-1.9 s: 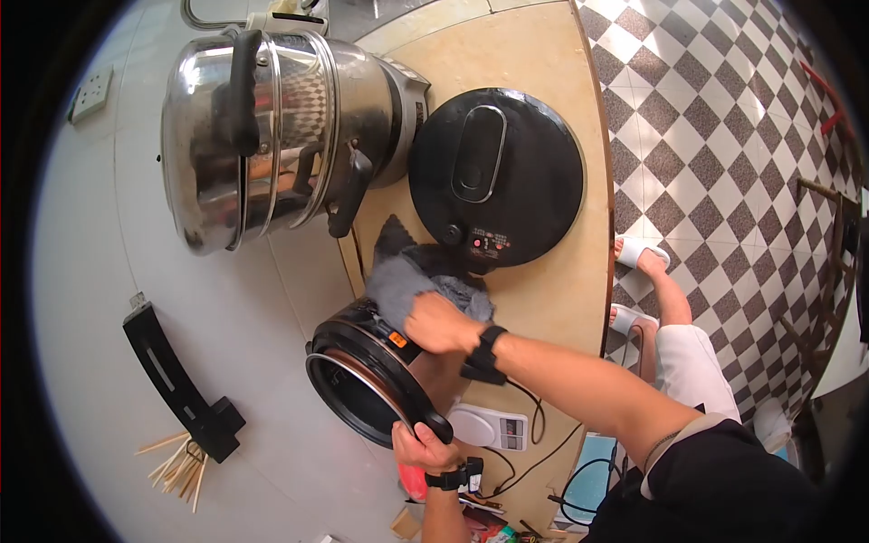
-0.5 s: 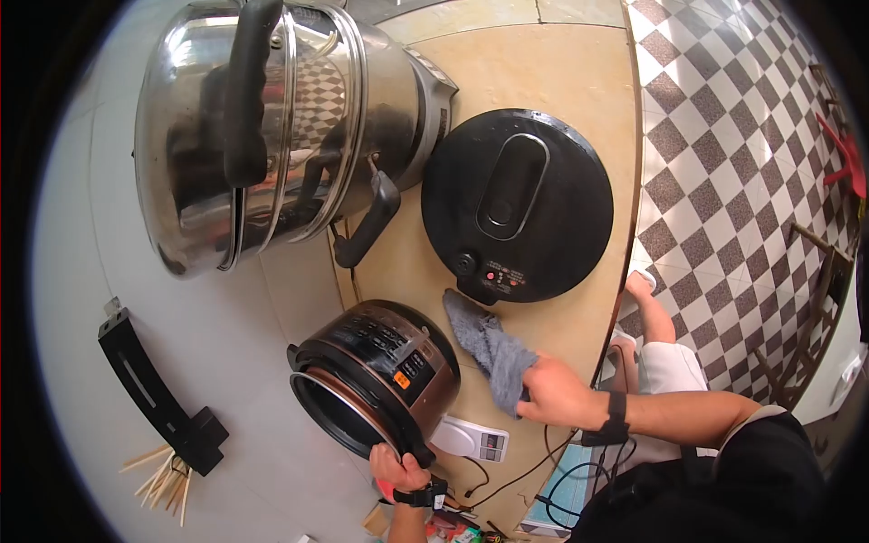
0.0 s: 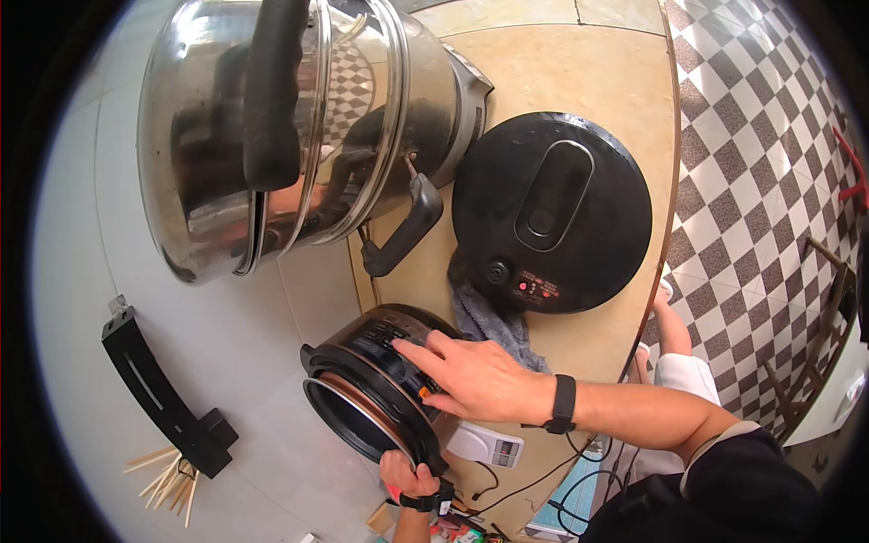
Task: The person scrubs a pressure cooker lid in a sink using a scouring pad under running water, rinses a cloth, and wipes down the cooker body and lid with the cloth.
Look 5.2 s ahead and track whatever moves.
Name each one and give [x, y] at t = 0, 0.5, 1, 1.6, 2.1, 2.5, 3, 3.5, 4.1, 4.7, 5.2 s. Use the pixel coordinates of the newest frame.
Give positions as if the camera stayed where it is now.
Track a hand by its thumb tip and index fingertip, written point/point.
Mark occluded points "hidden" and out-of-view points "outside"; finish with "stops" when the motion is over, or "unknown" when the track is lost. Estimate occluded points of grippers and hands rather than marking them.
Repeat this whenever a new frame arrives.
grey cloth: [486, 320] [486, 320] [486, 330] [493, 344] [425, 341] [454, 346] [459, 321] [491, 406] [468, 379] [474, 377] [416, 391]
brown and black pressure cooker body: [384, 383] [383, 383] [389, 383] [389, 383] [377, 386] [381, 382] [386, 383] [383, 382] [386, 396] [390, 399] [386, 414]
left hand: [423, 464]/[411, 467] [422, 463]/[411, 462] [420, 462]/[409, 460] [421, 464]/[409, 463] [419, 463]/[404, 456] [420, 462]/[408, 463] [420, 461]/[408, 465] [416, 459]/[403, 447] [423, 456]/[425, 455] [423, 452]/[429, 453] [423, 448]/[427, 449]
right hand: [436, 389]/[414, 344] [415, 252]/[415, 263] [526, 402]/[527, 397] [509, 382]/[493, 350] [395, 384]/[376, 363] [442, 373]/[432, 348] [420, 335]/[410, 318] [491, 443]/[470, 424] [465, 417]/[455, 396] [476, 409]/[477, 383] [419, 443]/[403, 428]

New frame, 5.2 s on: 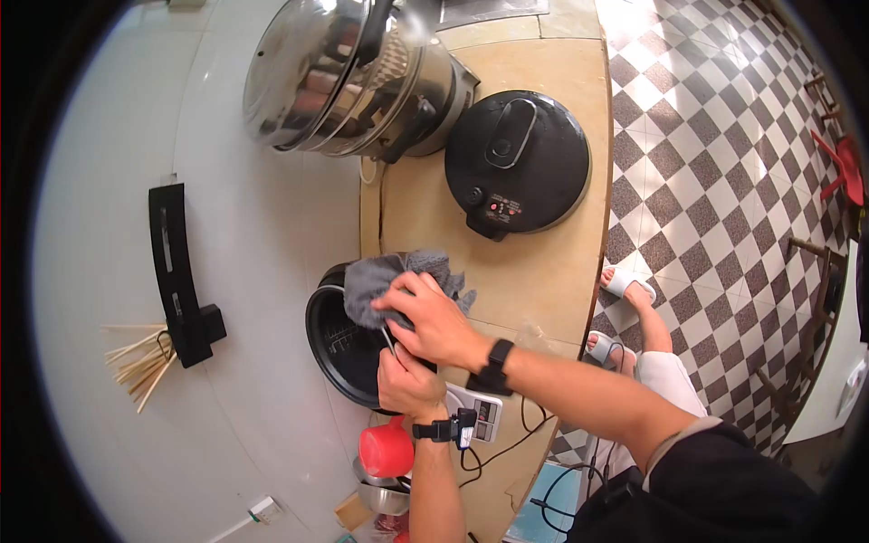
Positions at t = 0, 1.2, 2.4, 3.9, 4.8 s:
grey cloth: [401, 281] [494, 272] [494, 272] hidden hidden
clear plastic film: [528, 339] [528, 339] [564, 412] hidden hidden
left hand: [399, 341]/[403, 356] [418, 440]/[393, 433] [552, 437]/[561, 430] unknown
right hand: [395, 318]/[384, 297] [513, 314]/[489, 292] [563, 467]/[543, 454] unknown

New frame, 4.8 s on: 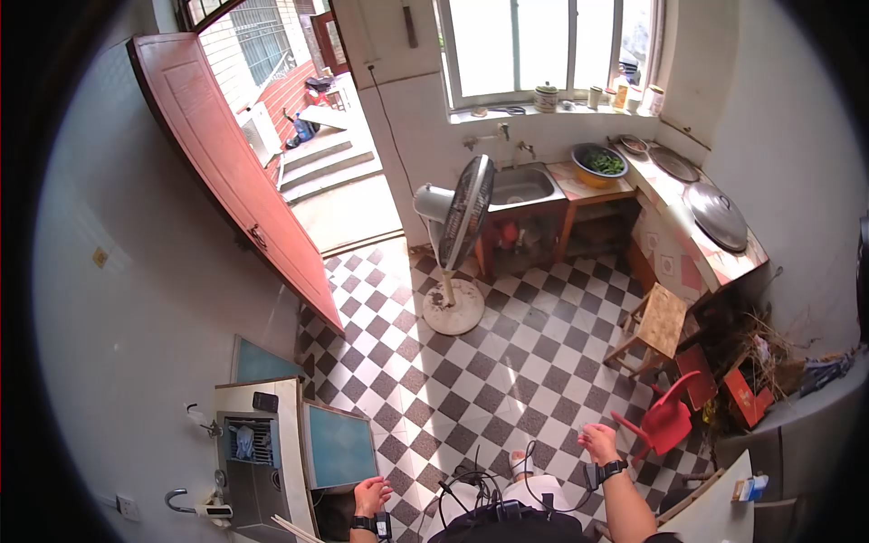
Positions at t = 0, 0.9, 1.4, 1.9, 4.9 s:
clear plastic film: [581, 434] [368, 224] [341, 177] [323, 154] hidden
left hand: [380, 483]/[381, 478] [299, 284]/[301, 283] [296, 285]/[298, 288] [295, 222]/[297, 224] unknown
right hand: [585, 428]/[585, 427] [356, 213]/[360, 213] [334, 167]/[336, 168] [315, 145]/[318, 147] unknown

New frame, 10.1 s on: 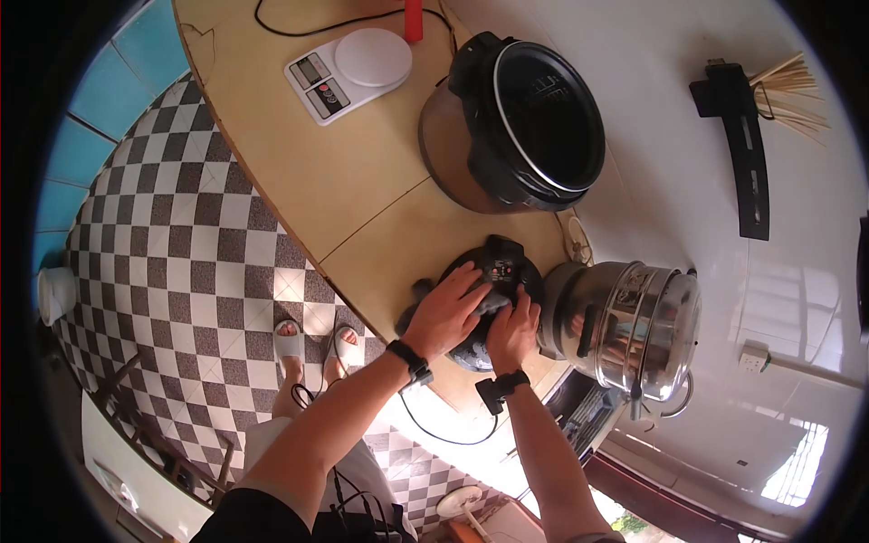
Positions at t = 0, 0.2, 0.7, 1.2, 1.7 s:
grey cloth: [432, 301] [419, 332] [476, 262] [492, 255] [433, 297]
black pressure cooker lid: [487, 305] [480, 304] [481, 305] [484, 308] [464, 315]
left hand: [471, 315]/[487, 288] [435, 359]/[462, 337] [459, 294]/[480, 275] [477, 284]/[499, 263] [406, 342]/[426, 325]
right hand: [507, 303]/[521, 288] [501, 304]/[516, 285] [498, 305]/[514, 286] [500, 307]/[517, 287] [481, 321]/[493, 294]

